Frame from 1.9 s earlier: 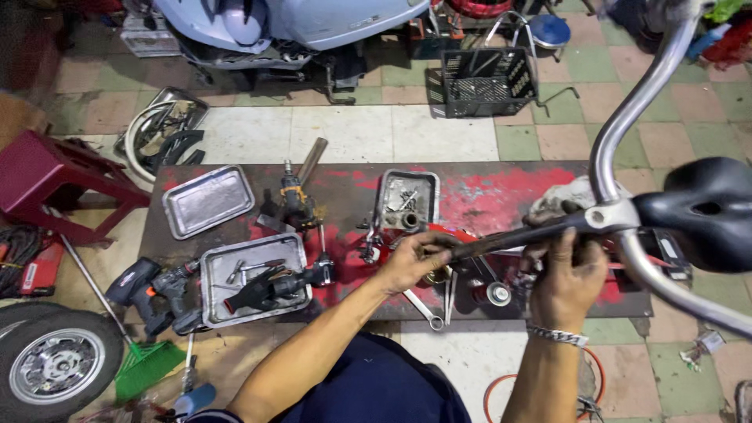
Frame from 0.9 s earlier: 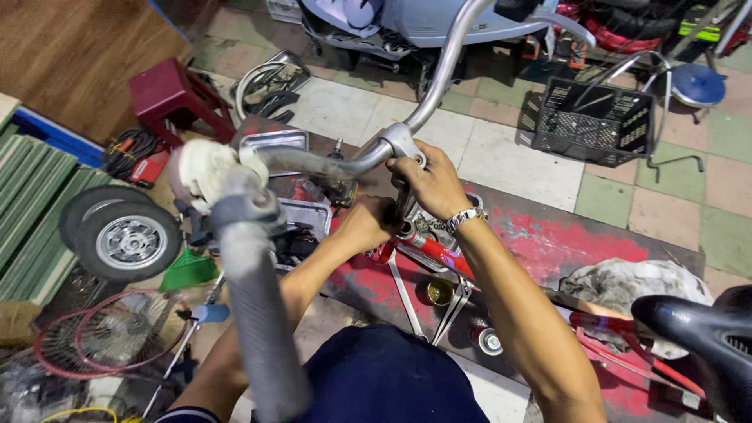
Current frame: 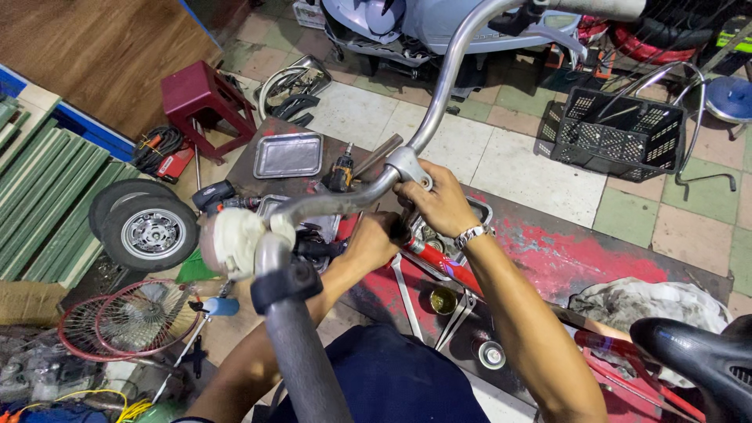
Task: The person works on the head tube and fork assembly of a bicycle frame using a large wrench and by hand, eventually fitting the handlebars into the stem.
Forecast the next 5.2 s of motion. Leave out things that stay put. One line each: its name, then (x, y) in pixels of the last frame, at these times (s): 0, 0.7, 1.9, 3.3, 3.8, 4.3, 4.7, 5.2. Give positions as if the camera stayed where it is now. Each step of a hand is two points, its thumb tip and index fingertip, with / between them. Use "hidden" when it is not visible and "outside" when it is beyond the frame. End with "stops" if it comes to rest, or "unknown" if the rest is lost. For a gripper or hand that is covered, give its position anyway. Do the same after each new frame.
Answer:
chrome handlebar with stem: (405, 165) (402, 193) (406, 193) (396, 215) (397, 199) (363, 206) (350, 200) (341, 191)
red and white bicycle frame with saddle: (564, 329) (553, 321) (547, 321) (533, 302) (552, 312) (544, 320) (539, 337) (588, 346)
left hand: (401, 233)/(397, 230) (393, 245)/(393, 238) (391, 248)/(387, 237) (382, 212)/(388, 207) (392, 224)/(379, 186) (395, 226)/(378, 225) (394, 228)/(379, 226) (392, 231)/(377, 236)
right hand: (404, 185)/(399, 177) (401, 215)/(397, 198) (409, 212)/(401, 195) (386, 230)/(391, 217) (384, 213)/(399, 190) (465, 288)/(474, 281) (595, 339)/(600, 340) (634, 312)/(628, 314)

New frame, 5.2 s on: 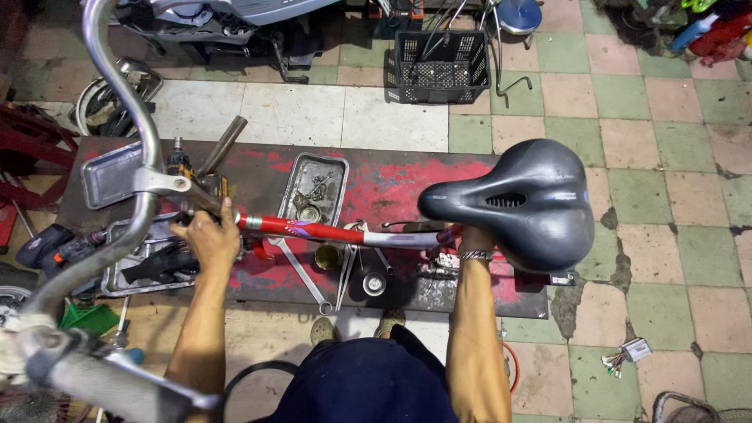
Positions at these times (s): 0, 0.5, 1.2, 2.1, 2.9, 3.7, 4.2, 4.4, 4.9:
chrome handlebar with stem: (155, 181) (173, 181) (174, 188) (242, 176) (207, 214) (206, 220) (205, 204) (208, 202) (210, 217)
red and white bicycle frame with saddle: (414, 240) (417, 240) (415, 236) (389, 234) (339, 222) (349, 222) (332, 223) (309, 217) (298, 222)
left hand: (230, 204)/(223, 214) (240, 203)/(231, 214) (241, 210)/(232, 214) (238, 223)/(221, 183) (244, 226)/(252, 218) (253, 223)/(260, 218) (244, 218)/(256, 215) (228, 222)/(233, 202) (229, 235)/(228, 222)
right hand: (469, 202)/(467, 205) (469, 208)/(467, 208) (473, 212)/(494, 212) (221, 228)/(233, 174) (192, 236)/(219, 220) (189, 239)/(211, 220) (181, 216)/(218, 221) (178, 215)/(226, 224) (200, 187)/(215, 204)

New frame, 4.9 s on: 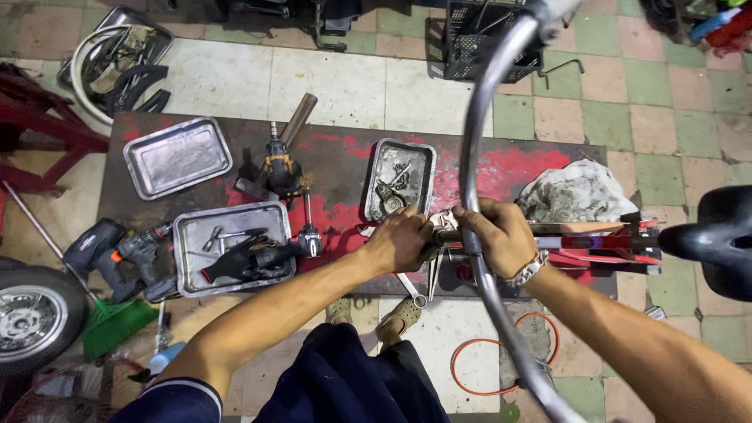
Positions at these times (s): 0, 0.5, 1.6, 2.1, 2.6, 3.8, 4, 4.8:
chrome handlebar with stem: (472, 239) (468, 246) (458, 234) (463, 223) (464, 227) (453, 219) (444, 208) (462, 216)
red and white bicycle frame with saddle: (552, 242) (547, 245) (550, 245) (557, 245) (559, 245) (508, 245) (508, 245) (513, 239)
left hand: (434, 249)/(424, 233) (429, 254)/(422, 240) (432, 248)/(426, 236) (431, 246)/(425, 233) (431, 245)/(425, 231) (419, 258)/(376, 204) (410, 253)/(361, 226) (382, 234)/(376, 232)
right hand: (464, 207)/(464, 222) (460, 219)/(459, 226) (452, 217)/(451, 223) (466, 199)/(458, 208) (460, 200)/(458, 213) (459, 189)/(440, 191) (444, 183)/(424, 189) (439, 190)/(439, 210)

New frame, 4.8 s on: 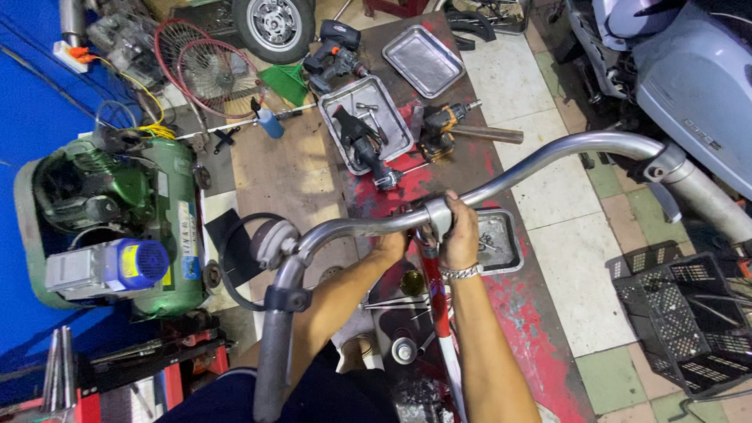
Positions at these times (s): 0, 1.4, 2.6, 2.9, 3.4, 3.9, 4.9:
chrome handlebar with stem: (437, 215) (441, 197) (460, 204) stops
red and white bicycle frame with saddle: (451, 358) (455, 365) (468, 367) stops
L-shaped hex key: hidden hidden hidden hidden hidden (408, 287) (389, 346)
left hand: (409, 223)/(409, 219) (409, 226)/(409, 216) (405, 249)/(400, 224) (405, 312)/(408, 309) (425, 315)/(429, 316) (435, 313)/(430, 305) (343, 377)/(343, 382)
right hand: (455, 197)/(438, 209) (460, 188)/(441, 199) (495, 227)/(495, 215) (454, 335)/(456, 331) (401, 386)/(404, 383) (388, 396)/(390, 395) (433, 326)/(448, 312)

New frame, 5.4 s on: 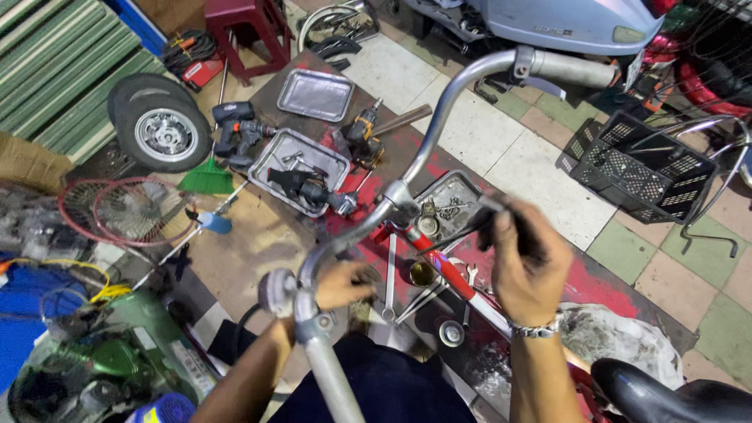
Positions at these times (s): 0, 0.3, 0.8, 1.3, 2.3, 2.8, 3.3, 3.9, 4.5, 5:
L-shaped hex key: (458, 234) (427, 187) (400, 186) (401, 180) (420, 189) (431, 192) (402, 225) (416, 203) (409, 186) (421, 189)
left hand: (375, 293)/(380, 279) (342, 211)/(344, 204) (389, 186)/(389, 172) (391, 182)/(398, 183) (390, 184)/(395, 186) (390, 185)/(395, 188) (390, 183)/(392, 183) (390, 185)/(397, 191) stops
right hand: (492, 221)/(488, 209) (456, 164)/(451, 151) (413, 178)/(413, 166) (405, 175)/(410, 167) (435, 176)/(445, 149) (478, 179)/(455, 141) (423, 239)/(393, 226) (462, 204)/(408, 209) (410, 165)/(431, 160) (423, 151)/(423, 100)

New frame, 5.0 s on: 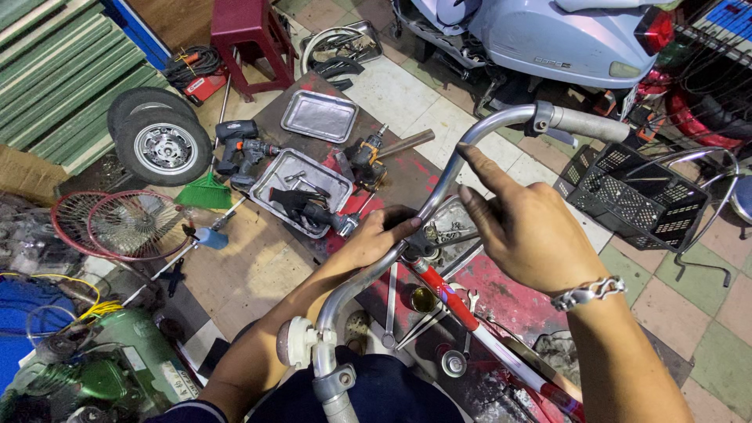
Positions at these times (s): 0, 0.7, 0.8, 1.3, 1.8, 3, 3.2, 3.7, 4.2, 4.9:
L-shaped hex key: (461, 239) (462, 244) (462, 254) (453, 257) (448, 245) (441, 244) (451, 244) (457, 251) (455, 248) (440, 243)
right hand: (465, 201)/(464, 148) (503, 226)/(491, 217) (496, 244)/(497, 228) (483, 275)/(472, 211) (473, 244)/(462, 200) (456, 199)/(461, 174) (461, 232)/(453, 212) (465, 253)/(493, 241) (458, 286)/(462, 251) (454, 215)/(468, 198)

